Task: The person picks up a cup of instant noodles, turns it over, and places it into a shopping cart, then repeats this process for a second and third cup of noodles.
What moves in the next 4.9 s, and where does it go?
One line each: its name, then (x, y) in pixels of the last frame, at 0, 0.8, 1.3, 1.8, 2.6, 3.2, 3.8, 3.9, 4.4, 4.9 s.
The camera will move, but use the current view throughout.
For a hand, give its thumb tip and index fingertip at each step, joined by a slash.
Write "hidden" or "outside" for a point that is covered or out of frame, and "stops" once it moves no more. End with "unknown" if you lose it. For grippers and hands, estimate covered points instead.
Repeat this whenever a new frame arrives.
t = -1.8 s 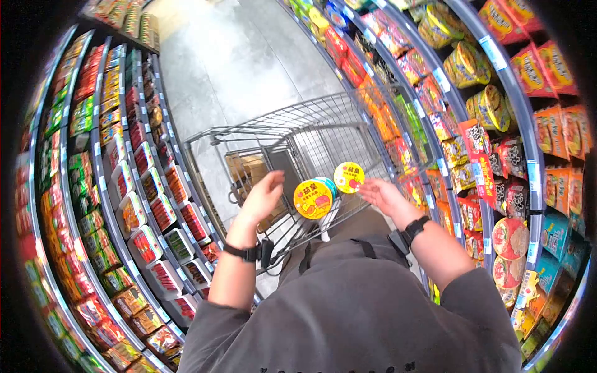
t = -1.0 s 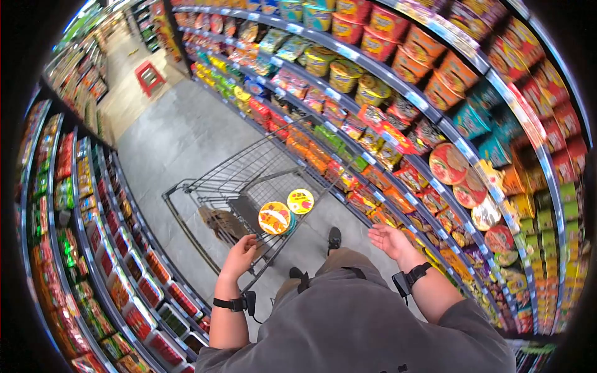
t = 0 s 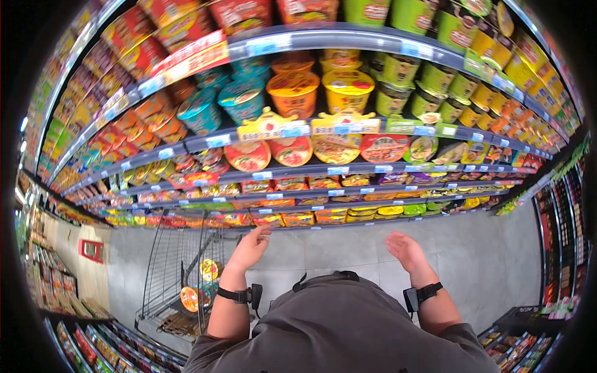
yellow tomato-and-egg noodle cup: (348, 91) (348, 91) (348, 91) (349, 95) (363, 119) (357, 206) (216, 254) (198, 266) (159, 298) (155, 285)
left hand: (266, 239)/(269, 227) (315, 169)/(316, 147) (328, 115)/(321, 91) (335, 110)/(327, 87) (337, 149)/(329, 109) (332, 234)/(335, 201) (205, 288)/(195, 263) (191, 298)/(181, 276) (162, 324)/(152, 309) (154, 306)/(148, 294)
right hand: (400, 237)/(393, 233) (416, 191)/(407, 182) (388, 126)/(381, 104) unknown

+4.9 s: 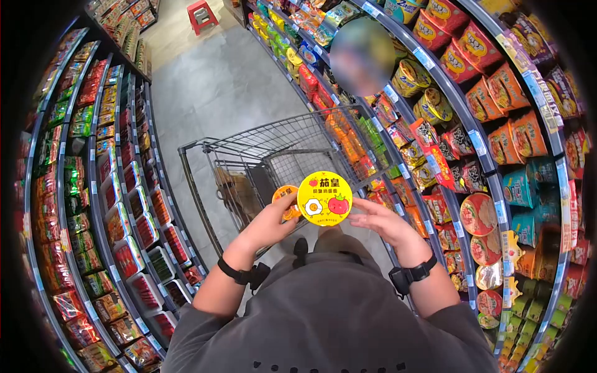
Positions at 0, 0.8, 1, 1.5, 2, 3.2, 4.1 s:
yellow tomato-and-egg noodle cup: (325, 199) (323, 182) (320, 188) stops
left hand: (298, 221)/(300, 193) (314, 175)/(307, 175) (312, 185)/(305, 186) (315, 184)/(309, 185) (298, 167)/(295, 159) (322, 218)/(328, 206) (432, 300)/(437, 292)
right hand: (359, 219)/(349, 200) (332, 178)/(329, 179) (330, 181)/(327, 184) (331, 182)/(328, 185) (346, 173)/(342, 173) (417, 278)/(414, 271) (430, 361)/(430, 355)

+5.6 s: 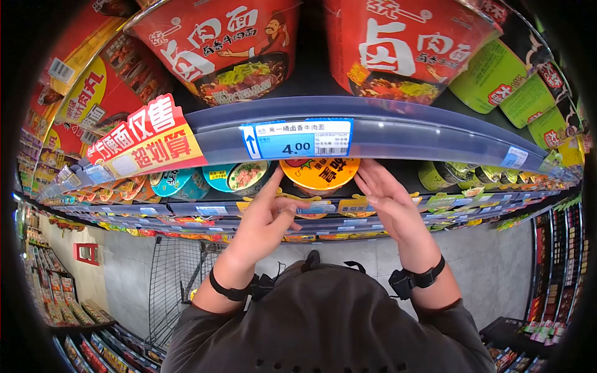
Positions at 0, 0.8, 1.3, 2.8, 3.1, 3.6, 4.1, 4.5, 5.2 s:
orange tomato-and-beef noodle cup: (320, 173) (353, 240) (350, 330) (189, 372) (181, 350) (189, 311) (190, 305) stops
left hand: (290, 208)/(281, 165) (311, 292)/(301, 250) (324, 358)/(319, 336) outside (177, 363)/(179, 357) (184, 322)/(188, 320) (183, 312)/(188, 315) (183, 314)/(188, 315) (179, 355)/(178, 349)
right hand: (370, 202)/(364, 153) (410, 287)/(397, 238) (398, 342)/(381, 316) outside/(188, 360) (182, 351)/(180, 338) (181, 304)/(186, 302) (185, 298)/(190, 295) (185, 298)/(190, 295) (185, 307)/(187, 306)

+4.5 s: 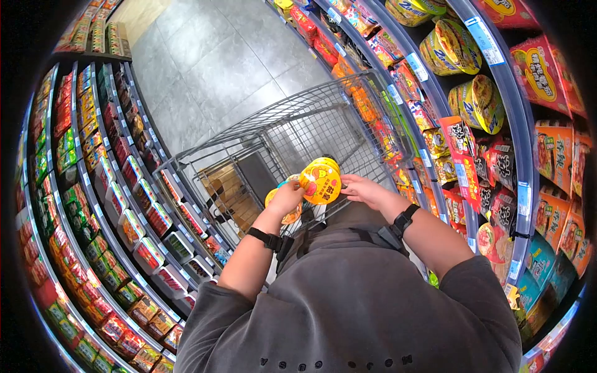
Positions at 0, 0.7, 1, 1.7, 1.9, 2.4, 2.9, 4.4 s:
teal noodle cup: (534, 287) (534, 287) (534, 287) (534, 287) (534, 287) (534, 287) (534, 287) (530, 317)
left hand: (302, 189)/(297, 187) (251, 244)/(250, 229) (234, 270)/(234, 257) (280, 275)/(284, 261) (318, 282)/(323, 268) (414, 304)/(422, 294) (442, 312)/(450, 303) (516, 326)/(537, 317)
right hand: (344, 189)/(338, 179) (356, 221)/(347, 211) (358, 263)/(350, 252) (393, 306)/(391, 295) (406, 317)/(406, 308) (429, 334)/(431, 327) (446, 336)/(448, 328) (507, 346)/(526, 332)

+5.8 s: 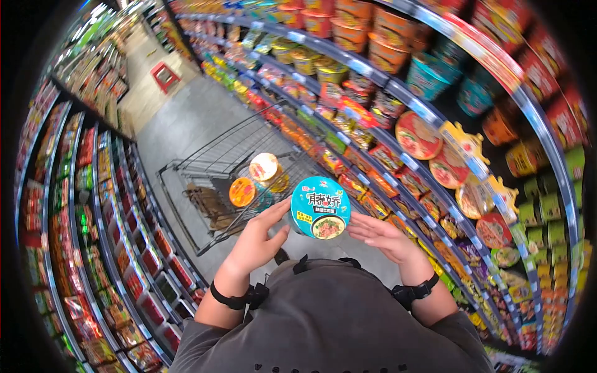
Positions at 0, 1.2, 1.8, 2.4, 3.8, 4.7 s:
teal noodle cup: (321, 208) (193, 173) (233, 165) (246, 177) (213, 169) hidden
left hand: (287, 230)/(294, 201) (186, 190)/(183, 179) (226, 172)/(228, 175) (242, 184)/(241, 190) (184, 213)/(187, 205) (308, 177)/(311, 168)
right hand: (368, 242)/(351, 213) (211, 166)/(213, 166) (239, 154)/(240, 159) (249, 167)/(252, 172) (308, 181)/(304, 180) (435, 236)/(428, 229)

